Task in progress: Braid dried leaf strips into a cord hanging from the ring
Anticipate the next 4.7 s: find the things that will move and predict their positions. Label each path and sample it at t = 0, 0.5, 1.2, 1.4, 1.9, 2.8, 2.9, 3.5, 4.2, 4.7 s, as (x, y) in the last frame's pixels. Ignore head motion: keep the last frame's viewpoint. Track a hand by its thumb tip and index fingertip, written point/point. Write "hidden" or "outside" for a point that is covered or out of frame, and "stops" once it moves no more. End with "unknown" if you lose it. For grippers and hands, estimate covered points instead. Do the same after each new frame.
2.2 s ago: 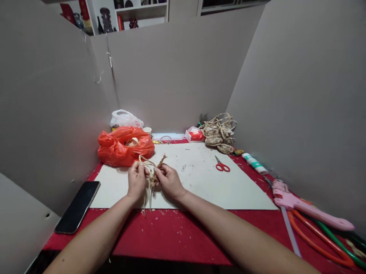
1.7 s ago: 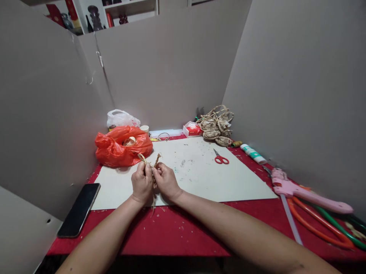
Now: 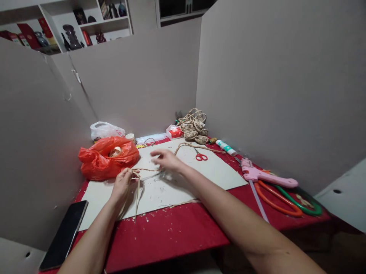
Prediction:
braided dried leaf cord: (178, 148) (177, 154) (183, 155) (182, 154) (175, 155) (175, 154) (176, 154) (186, 153) (163, 155) (161, 151)
left hand: (133, 170)/(136, 175) (155, 179)/(159, 184) (159, 169)/(162, 170) (158, 170)/(162, 167) (159, 173)/(164, 170) (160, 176)/(166, 173) (161, 178)/(167, 175) (163, 171)/(168, 174) (161, 153)/(162, 153) (156, 148)/(157, 148)
right hand: (153, 161)/(151, 156) (155, 169)/(154, 168) (161, 154)/(163, 157) (161, 155)/(160, 158) (157, 165)/(155, 164) (164, 167)/(166, 170) (165, 168)/(167, 170) (167, 155)/(168, 158) (157, 144)/(159, 144) (154, 147)/(154, 146)

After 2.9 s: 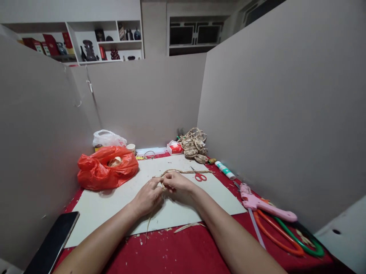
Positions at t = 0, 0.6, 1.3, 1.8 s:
braided dried leaf cord: (176, 171) (187, 172) (163, 170) (160, 165)
left hand: (159, 195)/(166, 193) (162, 188)/(167, 192) (161, 168)/(162, 169) (156, 162)/(157, 162)
right hand: (164, 185)/(166, 188) (167, 171)/(168, 175) (157, 158)/(160, 159) (154, 160)/(154, 160)

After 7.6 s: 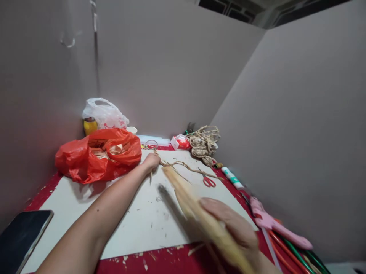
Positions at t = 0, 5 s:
wide dried corn husk: (200, 213) (104, 187)
right hand: (209, 229)/(199, 207) (125, 177)/(118, 162)

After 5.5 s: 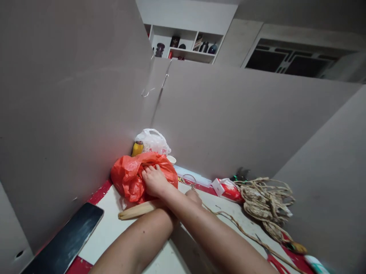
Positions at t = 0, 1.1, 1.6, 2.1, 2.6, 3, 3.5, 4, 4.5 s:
braided dried leaf cord: hidden hidden hidden (212, 208) (241, 219) (241, 221) (241, 219) (242, 220) (246, 222)
red plastic bag of dried leaves: (140, 177) (142, 179) (141, 171) (144, 168) stops
long narrow dried leaf strip: outside outside outside outside (231, 264) outside outside (240, 265) (222, 255)
right hand: (146, 182)/(143, 174) (148, 173)/(149, 169) (150, 167)/(151, 170) (200, 173)/(194, 172) (215, 272)/(222, 273) (229, 236)/(225, 237) (220, 224)/(221, 237) (210, 217)/(214, 221) (206, 204)/(208, 209)

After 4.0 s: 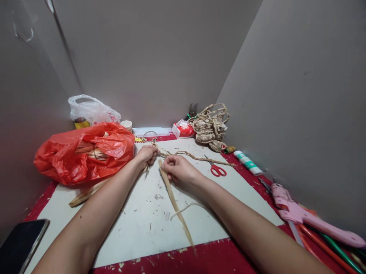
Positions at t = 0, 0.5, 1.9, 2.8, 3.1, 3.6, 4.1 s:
long narrow dried leaf strip: (174, 204) (167, 200) (166, 193) (167, 193) (171, 189) (168, 190) (168, 192)
right hand: (162, 168)/(166, 169) (158, 157)/(161, 161) (159, 156)/(163, 157) (158, 157)/(163, 153) (159, 156)/(163, 155) (160, 157)/(164, 157) (158, 155)/(162, 159)

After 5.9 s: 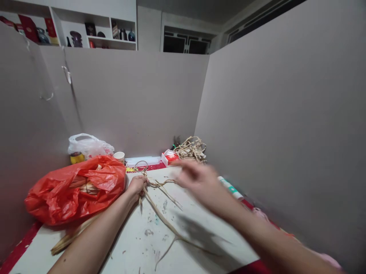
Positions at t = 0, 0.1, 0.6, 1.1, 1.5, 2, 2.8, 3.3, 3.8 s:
braided dried leaf cord: (166, 182) (176, 182) (174, 182) (149, 177) (152, 180) (170, 185) (166, 185) (151, 182) (150, 181)
long narrow dried leaf strip: (169, 226) (148, 196) hidden hidden hidden (203, 271) stops
right hand: (167, 177)/(166, 171) (148, 201)/(152, 198) (152, 202)/(160, 209) (149, 179)/(151, 183) (152, 179)/(153, 182) (160, 166)/(160, 171) (153, 166)/(157, 168) (152, 177)/(155, 177) (150, 177)/(152, 181)

